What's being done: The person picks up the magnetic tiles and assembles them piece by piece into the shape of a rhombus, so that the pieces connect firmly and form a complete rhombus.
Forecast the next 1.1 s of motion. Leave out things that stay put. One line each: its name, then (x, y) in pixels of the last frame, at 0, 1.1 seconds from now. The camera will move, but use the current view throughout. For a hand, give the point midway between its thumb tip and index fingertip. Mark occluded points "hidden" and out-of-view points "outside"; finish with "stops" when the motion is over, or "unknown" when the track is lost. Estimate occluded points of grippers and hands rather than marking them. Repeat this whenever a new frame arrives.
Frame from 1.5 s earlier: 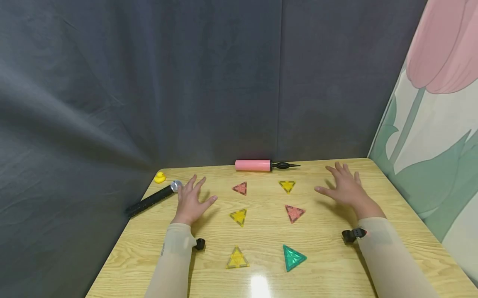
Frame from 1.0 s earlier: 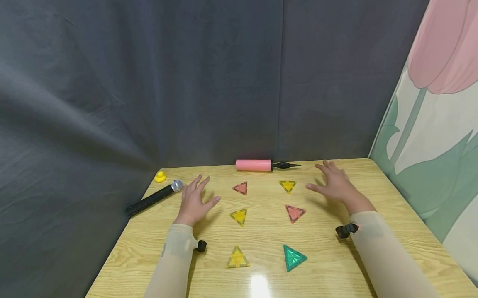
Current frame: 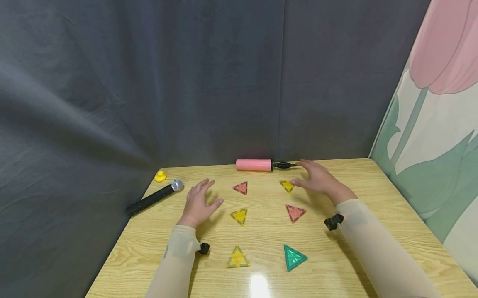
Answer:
left hand: (224, 190) (234, 198)
right hand: (299, 172) (276, 173)

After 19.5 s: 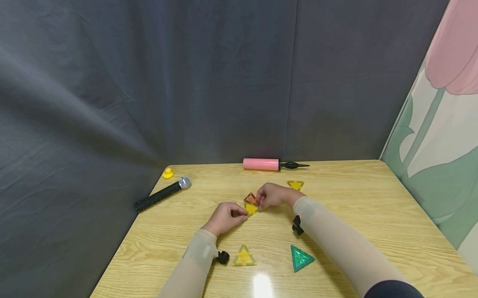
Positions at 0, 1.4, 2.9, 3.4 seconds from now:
left hand: (253, 216) (250, 216) (253, 243) (252, 252)

